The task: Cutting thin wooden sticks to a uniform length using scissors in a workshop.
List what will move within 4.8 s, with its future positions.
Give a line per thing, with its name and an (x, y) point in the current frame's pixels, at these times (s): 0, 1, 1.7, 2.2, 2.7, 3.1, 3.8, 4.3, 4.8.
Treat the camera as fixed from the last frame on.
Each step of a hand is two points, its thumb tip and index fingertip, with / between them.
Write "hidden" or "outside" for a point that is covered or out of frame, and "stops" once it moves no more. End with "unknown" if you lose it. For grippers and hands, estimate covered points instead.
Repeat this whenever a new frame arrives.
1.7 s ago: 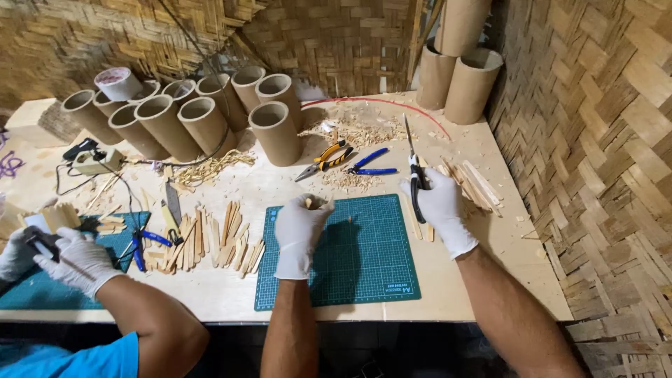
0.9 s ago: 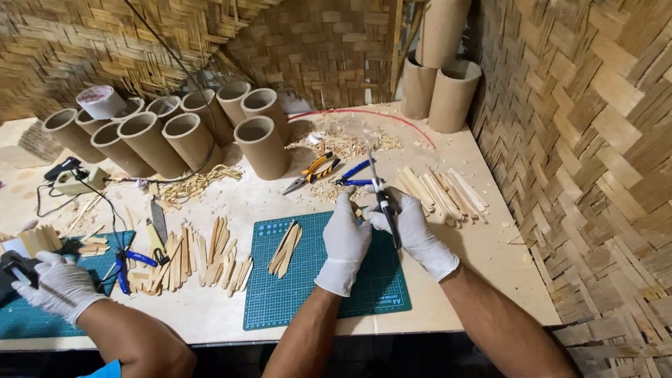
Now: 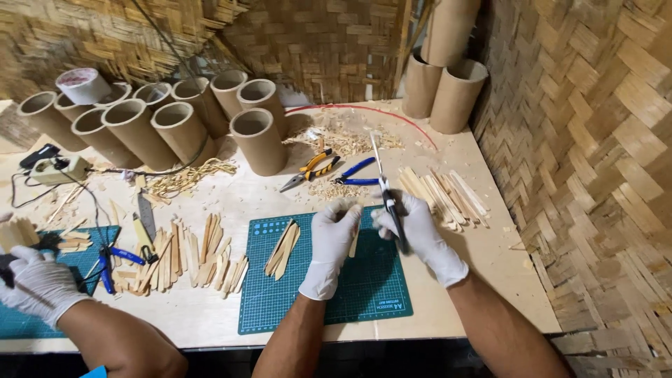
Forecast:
black-and-white scissors: (386, 195) (363, 219) (364, 215) (364, 215) (372, 206) (405, 184) (385, 201) (361, 216) (361, 218)
thin wooden stick: (355, 233) (343, 224) (350, 230) (351, 231) (345, 222) (319, 196) (348, 223) (339, 217) (343, 224)
left hand: (360, 203)/(360, 206) (350, 194)/(343, 193) (358, 200)/(350, 197) (356, 200)/(348, 197) (336, 193)/(327, 183) (335, 195)/(325, 191) (350, 201)/(351, 203) (338, 193)/(339, 197) (340, 195)/(340, 201)
right hand: (376, 215)/(376, 193) (351, 241)/(352, 223) (354, 236)/(354, 225) (354, 239)/(358, 234) (352, 235)/(358, 208) (378, 204)/(388, 180) (367, 215)/(371, 200) (353, 238)/(353, 224) (350, 240)/(350, 224)

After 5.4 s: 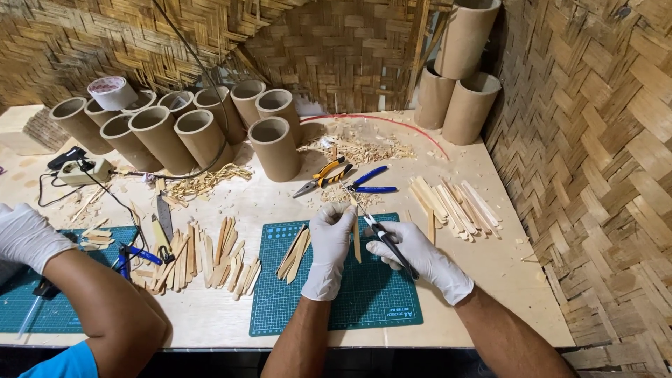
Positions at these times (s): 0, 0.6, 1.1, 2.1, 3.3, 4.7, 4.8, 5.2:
black-and-white scissors: (375, 226) (376, 223) (392, 204) (476, 168) (456, 183) (456, 181) (465, 173) (402, 198)
thin wooden stick: (357, 235) (362, 239) (352, 231) (304, 239) hidden hidden hidden hidden
thin wooden stick: hidden hidden hidden hidden (411, 224) (383, 208) (379, 205) (360, 205)
small bunch of cut wooden sticks: (294, 255) (294, 255) (294, 255) (303, 244) (291, 260) stops
left hand: (355, 204)/(354, 210) (363, 209)/(361, 213) (354, 203)/(352, 206) (311, 255)/(296, 247) (399, 219)/(402, 207) (385, 205)/(391, 204) (380, 202)/(385, 200) (366, 199)/(362, 187)
right hand: (366, 247)/(364, 232) (367, 245)/(369, 239) (376, 220)/(382, 211) (468, 177)/(471, 176) (450, 196)/(457, 188) (447, 200)/(455, 182) (456, 192)/(464, 179) (390, 215)/(390, 204)

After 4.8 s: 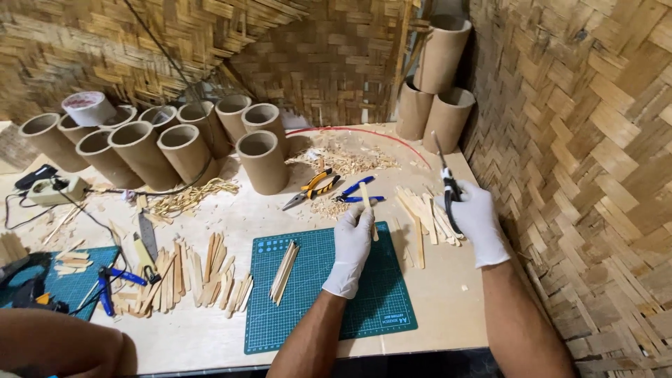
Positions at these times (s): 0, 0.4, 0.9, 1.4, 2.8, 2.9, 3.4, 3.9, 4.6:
black-and-white scissors: (447, 178) (391, 203) (379, 215) (376, 217) (379, 219) (379, 219) (382, 222) (406, 203) (402, 209)
thin wooden stick: (369, 211) (351, 212) (353, 205) (362, 209) (365, 232) (366, 232) (355, 208) (334, 206) (364, 215)
left hand: (370, 208)/(375, 206) (356, 206)/(352, 194) (354, 199)/(358, 193) (365, 201)/(358, 193) (368, 208)/(359, 199) (368, 207)/(361, 200) (360, 205)/(352, 195) (353, 200)/(346, 200) (367, 204)/(369, 208)
right hand: (440, 196)/(447, 183) (381, 220)/(380, 209) (369, 233)/(370, 223) (368, 236)/(373, 231) (369, 240)/(374, 237) (369, 240)/(374, 238) (366, 241)/(368, 229) (382, 221)/(392, 197) (378, 218)/(386, 203)

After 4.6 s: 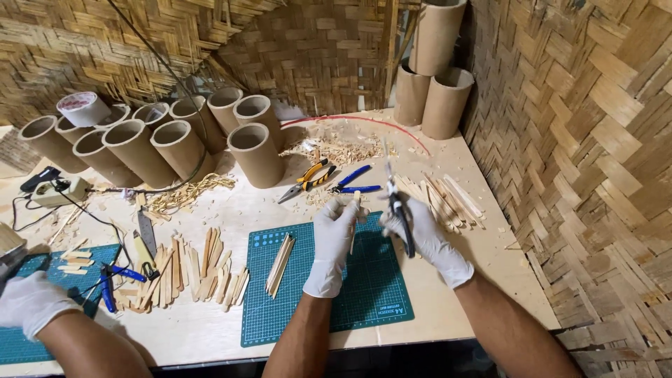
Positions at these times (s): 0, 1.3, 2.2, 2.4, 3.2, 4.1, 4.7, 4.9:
black-and-white scissors: (396, 202) (367, 219) (368, 221) (368, 220) (380, 212) (426, 186) (442, 179) (443, 176)
thin wooden stick: (356, 210) (349, 227) (353, 231) (353, 233) (346, 229) (281, 278) stops
left hand: (359, 199)/(361, 203) (357, 198)/(349, 194) (358, 199)/(348, 195) (361, 200)/(350, 197) (352, 200)/(342, 199) (387, 226)/(387, 221) (395, 219)/(397, 209) (396, 215)/(396, 205)
right hand: (371, 213)/(380, 196) (359, 243)/(358, 227) (359, 243)/(359, 230) (359, 242)/(359, 233) (366, 225)/(371, 215) (428, 203)/(432, 192) (438, 190)/(443, 186) (428, 194)/(440, 177)

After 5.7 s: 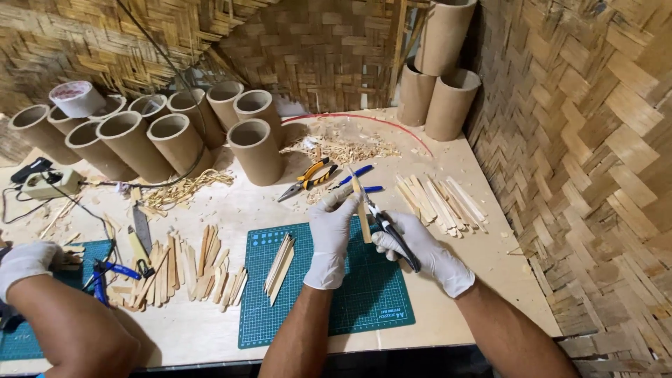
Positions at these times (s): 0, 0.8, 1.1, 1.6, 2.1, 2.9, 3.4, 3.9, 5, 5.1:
black-and-white scissors: (377, 214) (378, 216) (380, 216) (378, 217) (377, 215) (379, 220) (379, 219) (378, 218) (424, 186) (426, 183)
thin wooden stick: (361, 211) (358, 221) (361, 222) (362, 224) (360, 223) (364, 235) (363, 234) (364, 232) (369, 199) (373, 198)
left hand: (361, 193)/(354, 184) (364, 200)/(354, 189) (367, 202)/(358, 192) (365, 203)/(358, 193) (371, 202)/(366, 194) (373, 213)/(365, 202) (370, 212)/(364, 201) (371, 209)/(360, 198) (351, 193)/(346, 196) (356, 194)/(349, 194)
right hand: (368, 236)/(372, 226) (367, 238)/(371, 228) (366, 239)/(371, 229) (368, 238)/(370, 225) (368, 237)/(369, 226) (369, 238)/(371, 235) (369, 239)/(376, 235) (367, 238)/(372, 234) (393, 204)/(406, 180) (397, 202)/(409, 179)

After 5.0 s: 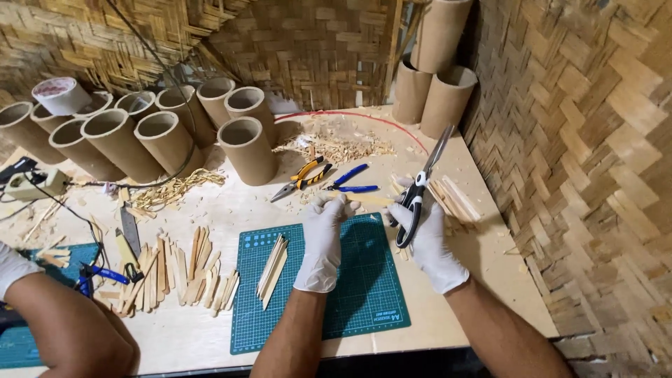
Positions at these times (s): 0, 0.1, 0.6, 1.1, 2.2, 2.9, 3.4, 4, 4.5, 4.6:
black-and-white scissors: (419, 186) (421, 183) (403, 193) (366, 212) (368, 216) (371, 216) stops
thin wooden stick: (362, 200) (367, 198) (378, 211) (349, 208) (348, 223) (354, 233) stops
left hand: (345, 194)/(339, 196) (350, 194)/(342, 194) (380, 218)/(379, 214) (351, 196)/(349, 187) (359, 200)/(354, 193) (365, 205)/(360, 198) stops
right hand: (387, 205)/(401, 180) (392, 202)/(404, 179) (381, 213)/(391, 184) (357, 234)/(365, 230) (359, 241)/(361, 231) (359, 236)/(364, 228) stops

